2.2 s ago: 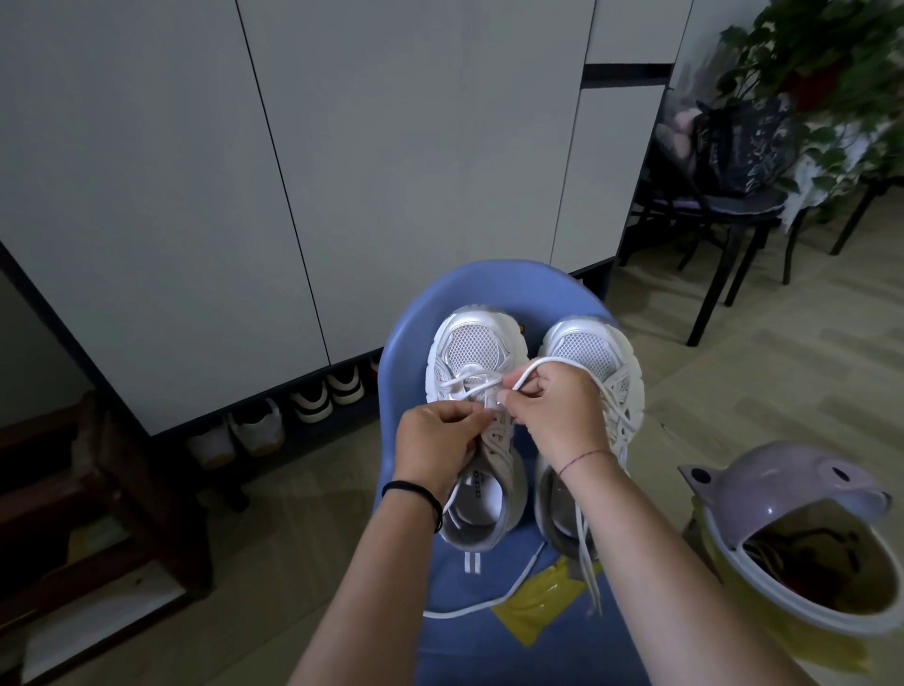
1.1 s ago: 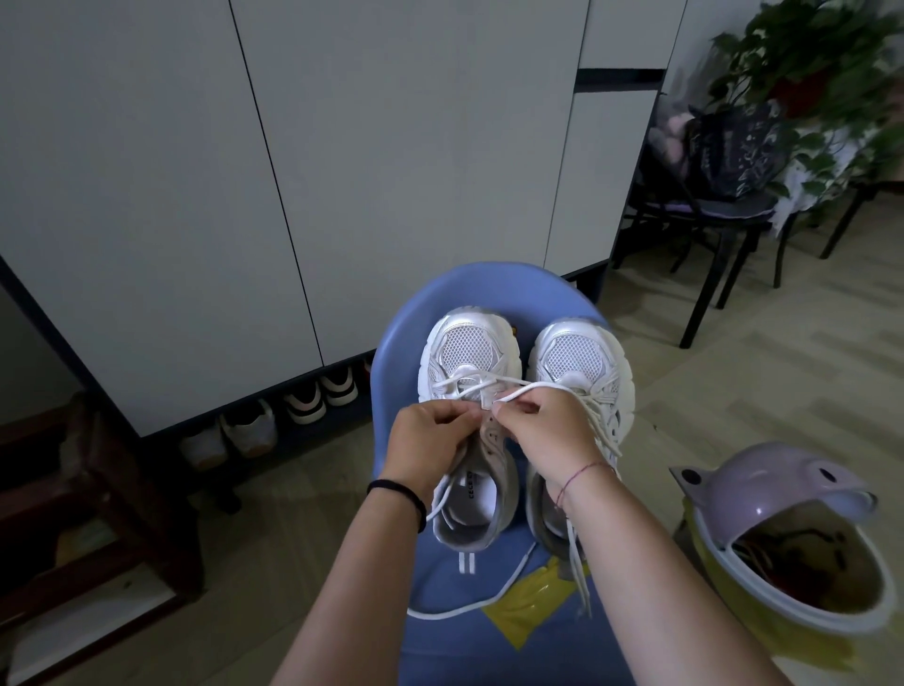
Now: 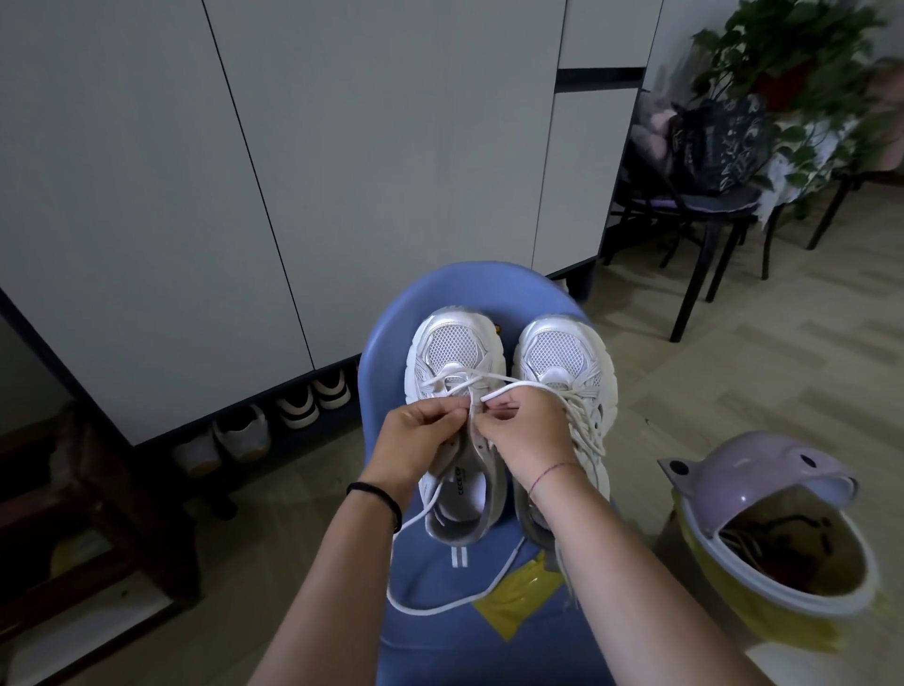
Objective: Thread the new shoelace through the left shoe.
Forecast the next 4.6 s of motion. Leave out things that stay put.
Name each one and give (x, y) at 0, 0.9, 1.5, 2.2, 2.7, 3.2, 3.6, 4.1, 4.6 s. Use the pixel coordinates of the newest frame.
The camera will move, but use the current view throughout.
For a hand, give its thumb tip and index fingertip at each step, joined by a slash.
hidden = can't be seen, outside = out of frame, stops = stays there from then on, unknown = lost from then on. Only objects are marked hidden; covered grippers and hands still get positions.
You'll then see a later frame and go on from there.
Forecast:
white shoelace: (492, 392) (499, 387) (486, 390) (473, 385) (474, 388) (442, 409) (477, 397) (454, 399) (467, 388)
left hand: (460, 413)/(472, 405) (469, 405)/(474, 411) (459, 407)/(467, 420) (459, 395)/(460, 396) (465, 400)/(466, 414) (414, 395)/(411, 405) (476, 404)/(478, 411) (435, 401)/(427, 410) (468, 402)/(461, 394)
right hand: (472, 407)/(475, 423) (495, 411)/(478, 401) (504, 417)/(491, 426) (495, 411)/(489, 396) (495, 412)/(490, 396) (500, 410)/(497, 391) (494, 411)/(494, 395) (498, 410)/(497, 392) (490, 412)/(491, 396)

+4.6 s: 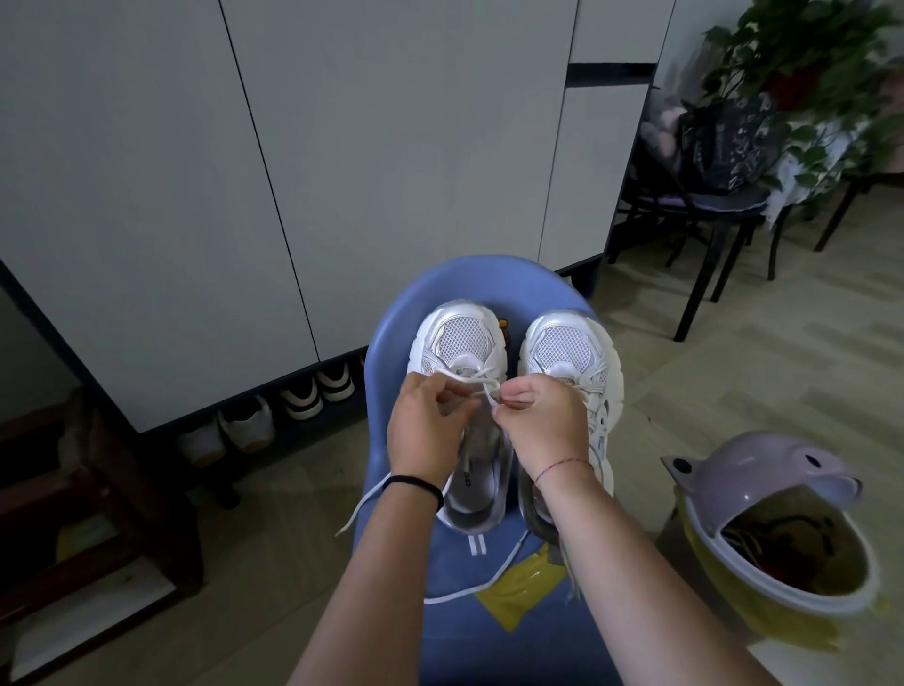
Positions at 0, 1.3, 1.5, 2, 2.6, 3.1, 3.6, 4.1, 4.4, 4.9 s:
white shoelace: (473, 380) (452, 409) (452, 436) (445, 431) (453, 417) (452, 396) (462, 406) (461, 415) (455, 416) (453, 424)
left hand: (474, 395)/(468, 387) (424, 415)/(430, 436) (450, 413)/(457, 431) (427, 398)/(444, 425) (437, 396)/(458, 422) (460, 404)/(475, 413) (462, 414)/(465, 416) (437, 397)/(438, 396) (436, 398)/(439, 401) (428, 395)/(424, 416)
right hand: (496, 405)/(497, 389) (500, 392)/(488, 377) (453, 425)/(430, 409) (452, 403)/(433, 380) (462, 405)/(448, 387) (487, 376)/(477, 374) (474, 375)/(468, 358) (467, 394)/(478, 438) (455, 411)/(464, 420) (455, 421)/(442, 418)

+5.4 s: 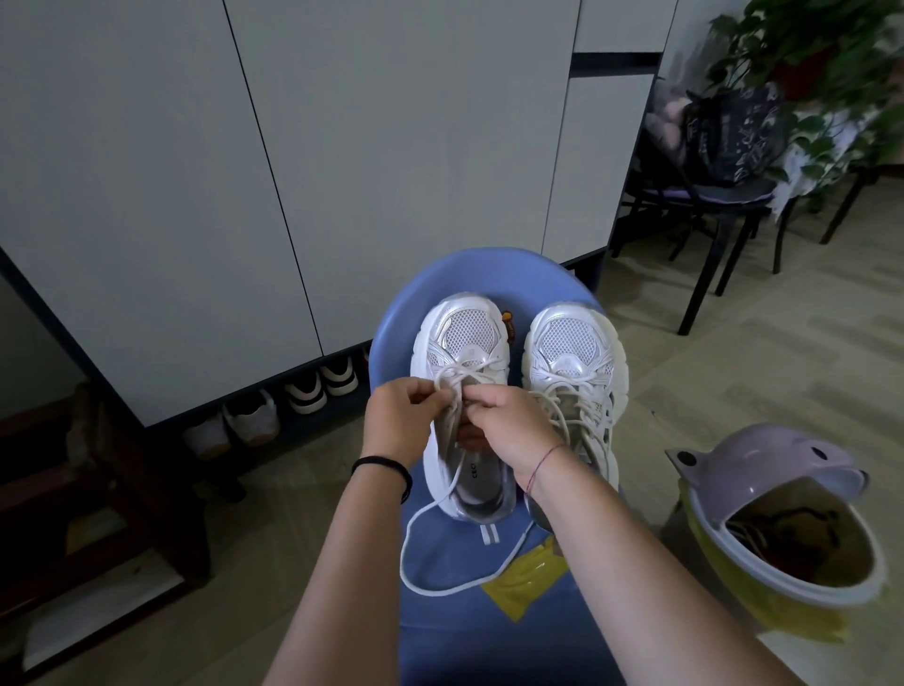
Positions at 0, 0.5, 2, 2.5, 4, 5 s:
white shoelace: (460, 407) (463, 396) (457, 396) (495, 434) (462, 431) (451, 473)
left hand: (448, 387)/(446, 399) (470, 406)/(449, 400) (441, 400)/(454, 410) (445, 399)/(455, 416) (442, 397)/(449, 399) (475, 453)/(465, 489)
right hand: (475, 411)/(441, 408) (463, 404)/(452, 404) (460, 393)/(460, 414) (540, 469)/(571, 484) (482, 449)/(475, 467) (480, 491)/(452, 504)

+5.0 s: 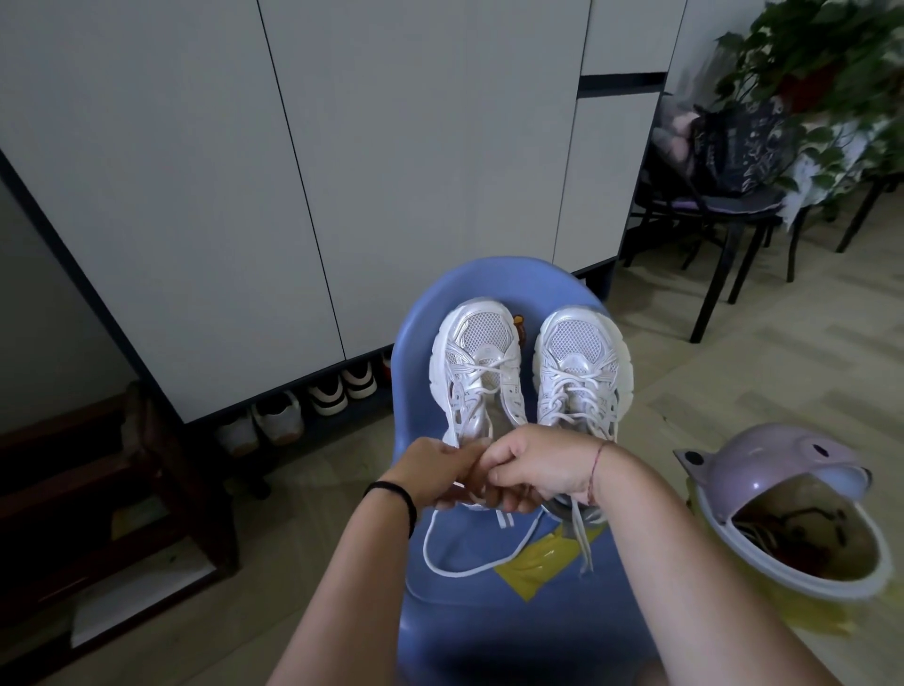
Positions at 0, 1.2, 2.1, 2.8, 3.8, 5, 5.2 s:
white shoelace: (468, 460) (505, 412) (522, 393) (517, 394) (511, 380) (512, 386) (501, 392)
left hand: (489, 442)/(480, 475) (502, 389)/(524, 408) (494, 396)/(514, 419) (504, 384)/(514, 409) (494, 394)/(510, 388) (504, 401)/(494, 398) (492, 399)/(464, 406)
right hand: (494, 476)/(468, 487) (518, 371)/(503, 378) (558, 375)/(559, 389) (531, 386)/(525, 392) (537, 381)/(523, 390) (509, 401)/(512, 383) (510, 398)/(511, 381)

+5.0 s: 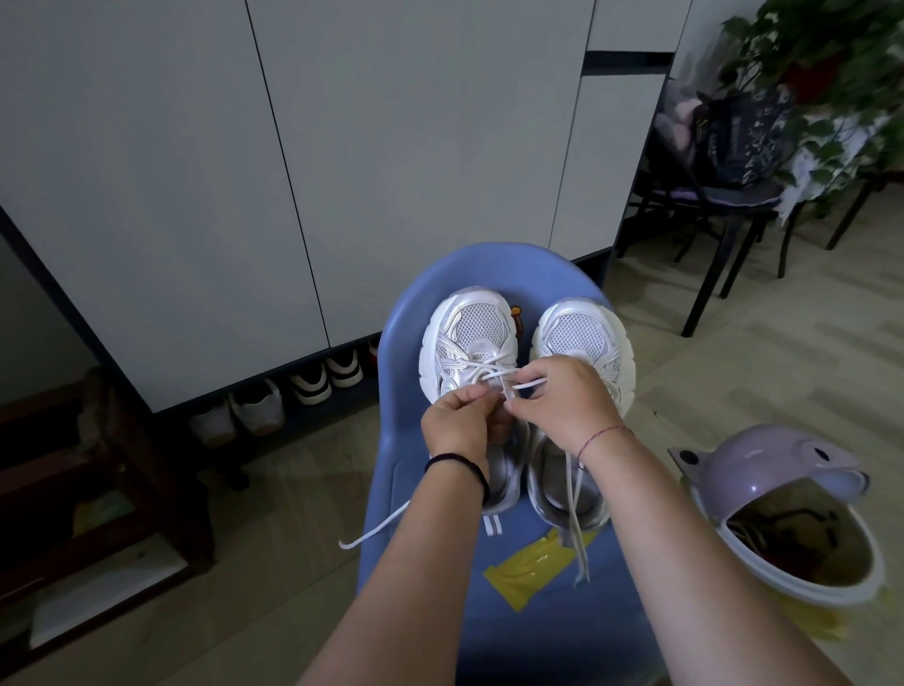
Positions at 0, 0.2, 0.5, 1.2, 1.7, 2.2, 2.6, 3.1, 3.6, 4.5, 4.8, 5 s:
white shoelace: (508, 383) (496, 390) (465, 389) (485, 391) (474, 387) (488, 388) (491, 391) (474, 390) (487, 390) (491, 385) (491, 390) (497, 417)
left hand: (499, 399)/(489, 396) (487, 397)/(457, 404) (414, 394)/(378, 409) (474, 392)/(470, 389) (457, 378)/(441, 371) (487, 393)/(477, 387) (480, 394)/(476, 402) (462, 382)/(444, 394) (478, 384)/(474, 398) (487, 401)/(469, 410) (481, 401)/(472, 413) (489, 453)/(478, 458)

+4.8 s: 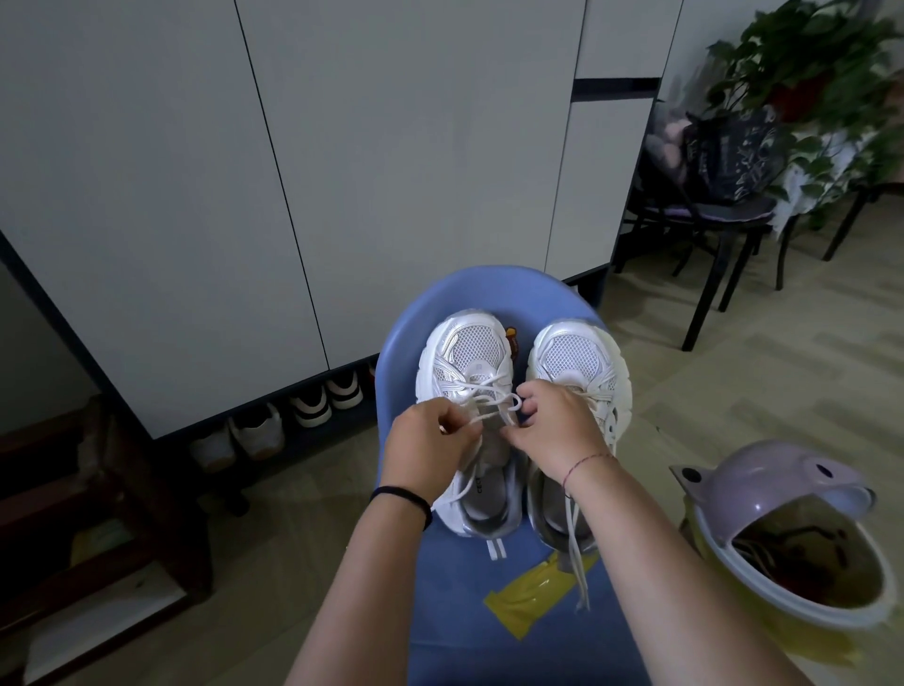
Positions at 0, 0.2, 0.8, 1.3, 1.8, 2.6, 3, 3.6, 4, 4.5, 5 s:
white shoelace: (486, 413) (492, 440) (491, 430) (476, 424) (462, 429) (460, 432) (455, 434) (463, 442) (480, 430) (499, 440) (470, 421)
left hand: (476, 423)/(467, 436) (485, 477)/(474, 482) (480, 421)/(450, 438) (452, 427)/(449, 442) (447, 428)/(447, 440) (453, 425)/(448, 439) (464, 436)/(448, 494) (446, 397)/(457, 399) (417, 399)/(407, 392) (479, 415)/(467, 447) (461, 408)/(465, 423)
right hand: (504, 424)/(510, 402) (506, 422)/(507, 404) (515, 421)/(513, 407) (502, 409)/(503, 407) (472, 462)/(470, 457) (495, 436)/(507, 449) (503, 424)/(488, 437) (456, 458)/(450, 475) (531, 428)/(514, 440) (533, 427)/(517, 430) (508, 436)/(496, 450)

